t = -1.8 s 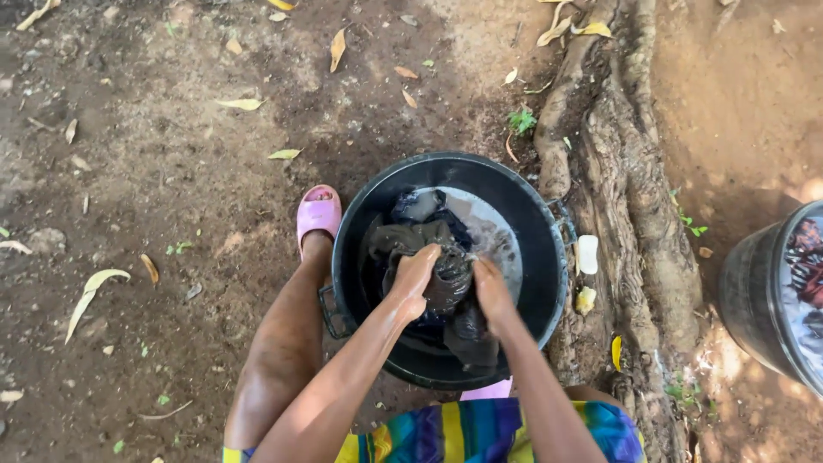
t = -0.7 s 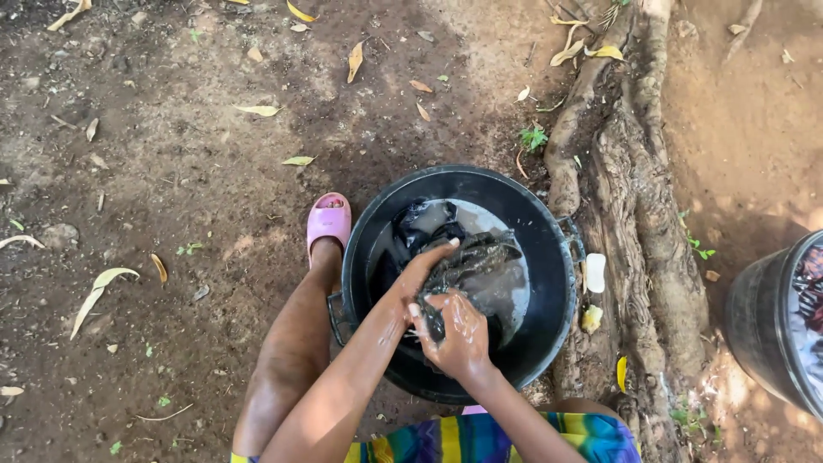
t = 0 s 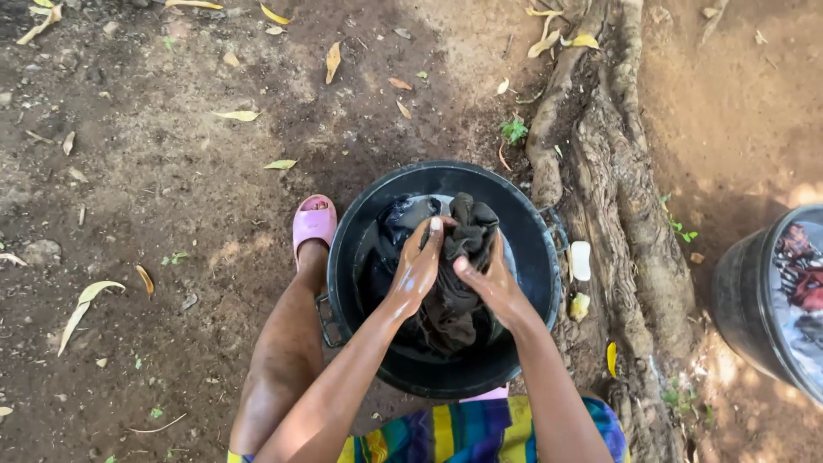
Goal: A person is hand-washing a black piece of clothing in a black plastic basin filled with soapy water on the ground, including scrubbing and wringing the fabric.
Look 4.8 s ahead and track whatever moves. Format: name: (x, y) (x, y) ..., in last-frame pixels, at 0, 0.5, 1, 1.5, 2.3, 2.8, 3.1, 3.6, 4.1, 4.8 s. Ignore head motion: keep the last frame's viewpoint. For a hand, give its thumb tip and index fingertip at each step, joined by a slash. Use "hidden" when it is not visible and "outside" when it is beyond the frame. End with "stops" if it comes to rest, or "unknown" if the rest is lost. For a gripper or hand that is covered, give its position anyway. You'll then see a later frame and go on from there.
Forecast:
dark olive-black garment: (459, 264) (457, 259) (456, 271) (441, 286) (464, 249) (459, 285) (452, 268) (452, 283) (443, 298) (460, 277)
left hand: (441, 218)/(460, 218) (387, 210)/(388, 209) (407, 228)/(397, 221) (397, 244)/(411, 244) (417, 243)/(429, 242) (413, 237)/(423, 236) (420, 236)/(429, 235) (451, 233)/(454, 244) (454, 287)/(460, 268) (424, 246)/(431, 237)
right hand: (455, 240)/(491, 210) (516, 219)/(552, 202) (517, 237)/(520, 224) (431, 307)/(449, 286) (489, 259)/(505, 253) (445, 276)/(447, 270) (468, 251)/(465, 238) (448, 295)/(443, 271) (435, 318)/(436, 297) (473, 297)/(478, 261)

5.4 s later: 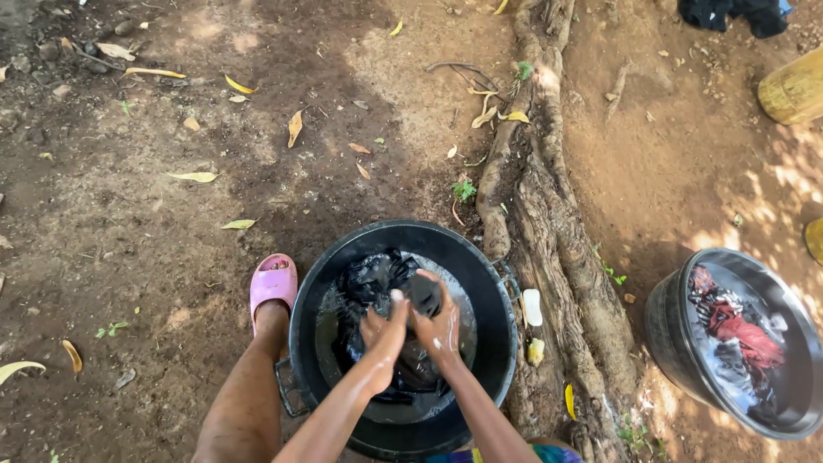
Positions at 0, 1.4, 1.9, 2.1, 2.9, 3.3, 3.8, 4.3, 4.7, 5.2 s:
dark olive-black garment: (414, 315) (420, 314) (429, 321) (465, 288) (428, 304) (412, 285) (373, 306) (439, 292) (411, 297) (423, 302)
left hand: (397, 301)/(389, 306) (382, 281)/(385, 286) (395, 291)/(396, 294) (441, 300)/(409, 288) (437, 317)/(424, 314) (410, 291)/(395, 302) (419, 271)/(398, 292) (430, 346)/(403, 241) (417, 305)/(396, 274) (435, 350)/(413, 262)
right hand: (409, 308)/(424, 277) (421, 343)/(431, 321) (449, 312)/(464, 315) (473, 268)/(479, 271) (478, 277)/(472, 276) (393, 300)/(447, 243) (389, 326)/(423, 266) (453, 321)/(465, 251) (403, 324)/(425, 250) (421, 314)/(426, 258)

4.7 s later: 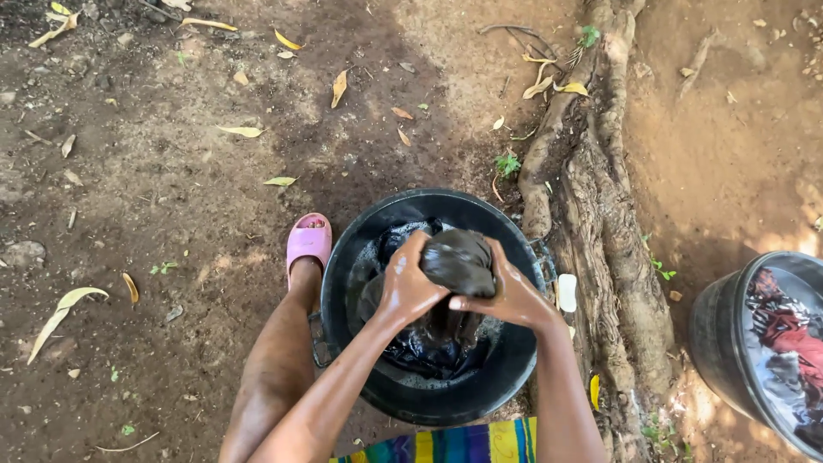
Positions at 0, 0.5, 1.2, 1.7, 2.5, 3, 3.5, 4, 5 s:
dark olive-black garment: (455, 277) (469, 282) (474, 276) (455, 298) (452, 278) (464, 298) (462, 313) (446, 288) (430, 246)
left hand: (461, 285)/(441, 251) (478, 332)/(463, 241) (493, 339)/(460, 222) (488, 335)/(474, 275) (472, 306)/(434, 270) (486, 338)/(481, 276) (486, 338)/(472, 299) (471, 309)/(443, 288) (416, 253)/(437, 231)
right hand: (445, 302)/(474, 230) (466, 295)/(475, 239) (468, 286)/(475, 231) (506, 292)/(468, 215) (429, 276)/(453, 247) (495, 316)/(456, 219) (441, 297)/(451, 276) (429, 264)/(436, 265) (406, 281)/(473, 249)

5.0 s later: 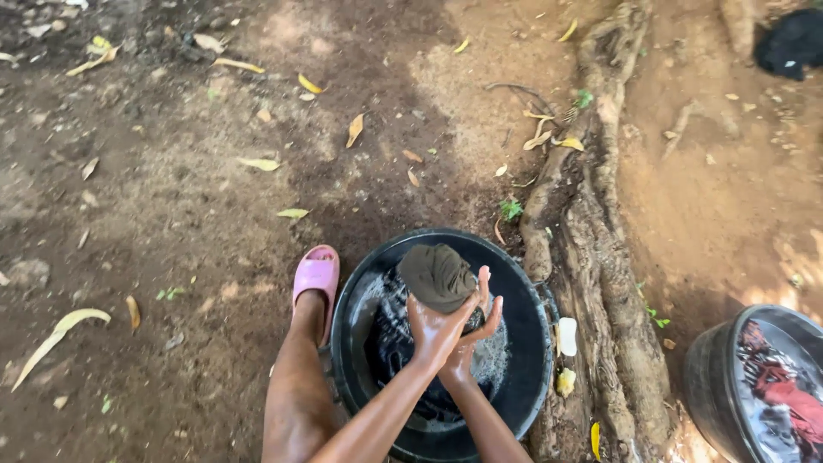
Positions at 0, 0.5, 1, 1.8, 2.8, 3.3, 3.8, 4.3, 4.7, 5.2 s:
dark olive-black garment: (440, 283) (478, 287) (468, 288) (474, 267) (417, 248) (451, 245) (396, 243) (403, 245) (450, 235) (394, 247)
left hand: (425, 289)/(445, 270) (493, 301)/(495, 282) (501, 308)/(482, 263) (487, 313)/(474, 298) (465, 271)/(465, 267) (495, 303)/(485, 287) (429, 243)/(430, 247) (439, 242)/(443, 252) (466, 282)/(469, 270) (443, 253)/(450, 256)
right hand: (416, 315)/(481, 287) (427, 336)/(448, 311) (446, 348)/(449, 320) (445, 297)/(504, 262) (421, 331)/(493, 295) (436, 348)/(455, 303) (440, 379)/(477, 278) (506, 288)/(473, 275) (515, 273)/(480, 274) (506, 285)/(458, 274)

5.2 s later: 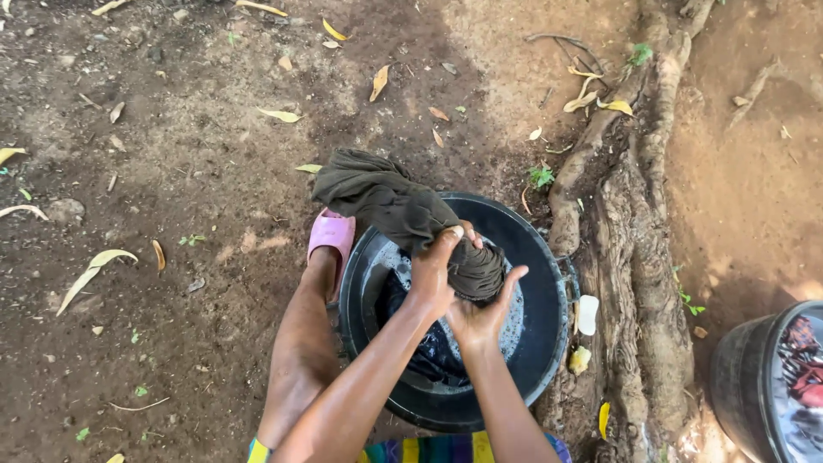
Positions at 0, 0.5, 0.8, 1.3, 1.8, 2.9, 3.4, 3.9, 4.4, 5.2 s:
dark olive-black garment: (409, 219) (503, 230) (525, 251) (516, 239) (682, 279) hidden hidden hidden hidden hidden
navy-black garment: (431, 347) (431, 347) (431, 347) (431, 347) (431, 347) (431, 347) (431, 347) (431, 347) (431, 347) (453, 306)
left hand: (462, 232)/(470, 235) (492, 278)/(500, 269) (508, 330)/(503, 277) (515, 288)/(497, 236) (526, 290)/(526, 246) (467, 243)/(463, 225) (476, 233)/(468, 225) (483, 230)/(477, 224) (487, 221)/(482, 217) (466, 190)/(473, 209)
right hand: (531, 269)/(479, 250) (515, 270)/(498, 259) (524, 266)/(497, 244) (438, 335)/(474, 279) (583, 336)/(595, 292) (488, 291)/(485, 293) (441, 365)/(446, 348) (457, 356)/(495, 350) (442, 349)/(459, 347) (458, 322)/(464, 308)

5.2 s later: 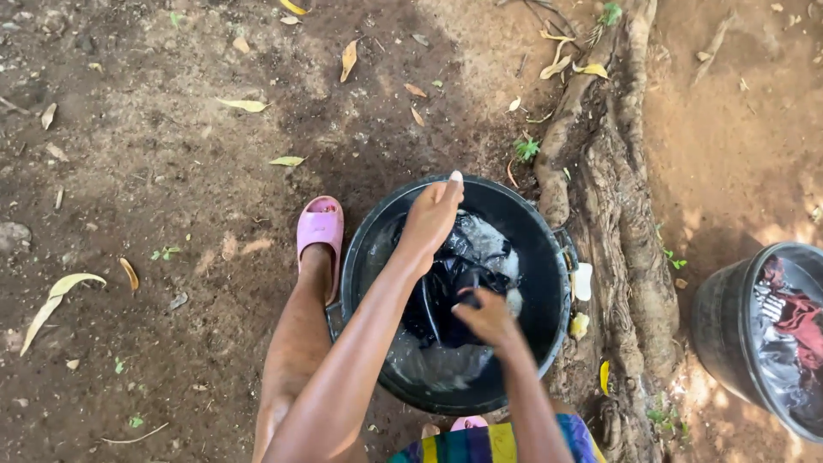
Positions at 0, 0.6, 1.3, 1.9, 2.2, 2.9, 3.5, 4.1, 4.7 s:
navy-black garment: (447, 293) (449, 294) (449, 294) (501, 259) (490, 261) (510, 269) (500, 280) (488, 262) (484, 281)
left hand: (455, 175)/(462, 193) (445, 189)/(447, 194) (473, 190)/(475, 201) (511, 212)/(507, 215) (513, 234)/(504, 232) (512, 224)/(510, 230) (497, 293)/(504, 242) (451, 216)/(462, 245) (479, 232)/(492, 254)
right hand: (455, 308)/(458, 293) (428, 334)/(426, 326) (479, 312)/(497, 301) (547, 232)/(557, 240) (530, 250)/(535, 238) (553, 233)/(553, 222) (559, 233)/(561, 216) (458, 257)/(467, 272) (501, 226)/(489, 246)

